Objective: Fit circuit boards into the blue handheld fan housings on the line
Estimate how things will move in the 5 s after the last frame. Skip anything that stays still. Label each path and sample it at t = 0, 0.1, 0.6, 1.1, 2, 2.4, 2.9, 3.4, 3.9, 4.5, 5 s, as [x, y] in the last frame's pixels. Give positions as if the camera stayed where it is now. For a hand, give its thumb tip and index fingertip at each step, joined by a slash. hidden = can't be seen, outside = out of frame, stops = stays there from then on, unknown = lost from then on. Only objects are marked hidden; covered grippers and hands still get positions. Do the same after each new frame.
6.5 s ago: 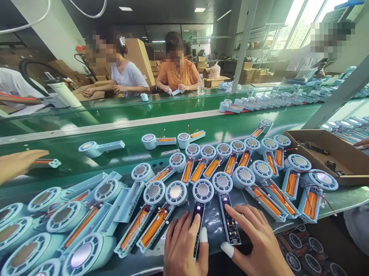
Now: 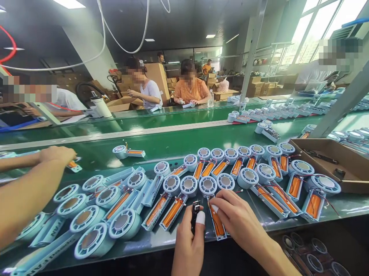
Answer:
blue fan housing with orange battery: [212, 201] [212, 201] [213, 217] [213, 216] [213, 215] [213, 213] [212, 215] [211, 220] [211, 220] [208, 224] [209, 224]
black circuit board: [196, 212] [198, 209] [193, 222] [196, 221] [198, 218] [201, 218] [201, 219] [197, 220] [196, 220] [199, 226] [198, 221]
left hand: [204, 214]/[202, 207] [202, 211]/[203, 206] [201, 220]/[202, 225] [207, 216]/[207, 223] [201, 219]/[206, 227] [192, 227]/[202, 232] [194, 225]/[202, 234] [196, 226]/[195, 212] [193, 231]/[203, 212] [194, 230]/[197, 222] [201, 226]/[204, 227]
right hand: [217, 206]/[207, 207] [219, 207]/[208, 207] [214, 214]/[207, 215] [215, 217]/[203, 210] [209, 213]/[204, 218] [211, 216]/[209, 224] [209, 216]/[206, 221] [229, 219]/[218, 208] [228, 214]/[218, 213] [207, 221]/[197, 219] [210, 225]/[199, 226]

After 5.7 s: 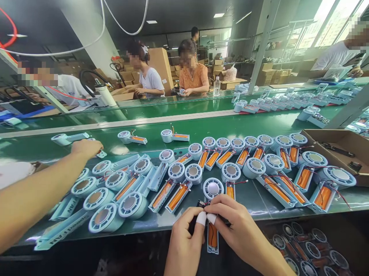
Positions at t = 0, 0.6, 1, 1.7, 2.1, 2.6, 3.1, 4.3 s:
black circuit board: [201, 207] [201, 208] [201, 212] [201, 213] [206, 209] [207, 208] [206, 210] [199, 215]
left hand: [206, 214]/[209, 214] [206, 215]/[209, 214] [209, 217]/[206, 217] [203, 213]/[199, 200] [201, 219]/[206, 202] [203, 218]/[209, 203] [204, 216]/[211, 205] [195, 228]/[210, 207]
right hand: [213, 215]/[202, 214] [213, 216]/[204, 215] [217, 208]/[212, 211] [217, 205]/[211, 208] [215, 207]/[209, 211] [214, 207]/[210, 214] [213, 208]/[203, 209] [215, 208]/[207, 206]

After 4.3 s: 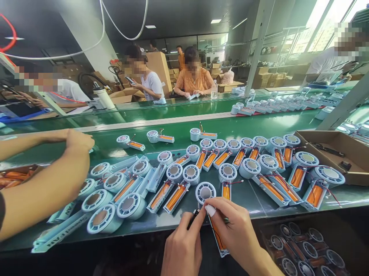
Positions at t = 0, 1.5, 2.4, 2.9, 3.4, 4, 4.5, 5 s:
blue fan housing with orange battery: [211, 212] [211, 212] [210, 212] [211, 213] [211, 209] [202, 216] [198, 214] [196, 209]
black circuit board: [196, 215] [195, 215] [200, 212] [201, 217] [219, 239] [225, 246] [219, 209] [215, 213]
left hand: [192, 227]/[207, 206] [192, 221]/[193, 210] [192, 228]/[201, 212] [192, 224]/[207, 215] [193, 221]/[200, 216] [203, 214]/[200, 203] [205, 216]/[199, 200] [195, 209]/[188, 197]
right hand: [212, 207]/[204, 205] [205, 211]/[200, 215] [207, 208]/[204, 220] [207, 214]/[198, 219] [205, 214]/[202, 210] [212, 217]/[209, 219] [212, 212]/[210, 203] [221, 215]/[212, 215]

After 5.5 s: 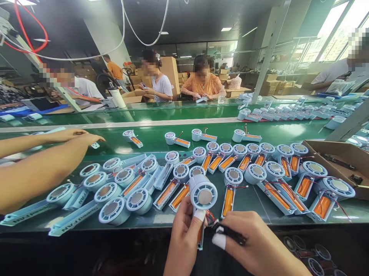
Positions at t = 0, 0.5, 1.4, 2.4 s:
blue fan housing with orange battery: [202, 207] [209, 205] [218, 215] [212, 207]
black circuit board: [229, 232] [230, 213] [227, 246] [223, 230]
left hand: [204, 205]/[200, 197] [212, 209]/[205, 199] [215, 213]/[216, 214] [206, 215]/[206, 202]
right hand: [216, 238]/[227, 249] [228, 209]/[224, 212] [216, 251]/[223, 272] [221, 241]/[219, 216]

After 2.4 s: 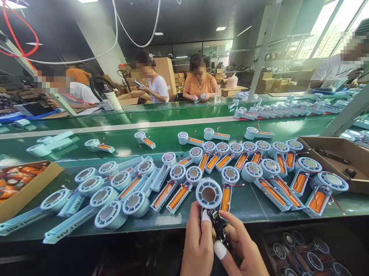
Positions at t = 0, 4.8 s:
blue fan housing with orange battery: [209, 207] [209, 185]
black circuit board: [220, 229] [208, 189]
left hand: [202, 215]/[203, 202] [254, 229]/[262, 253]
right hand: [218, 240]/[216, 215] [254, 185]/[249, 179]

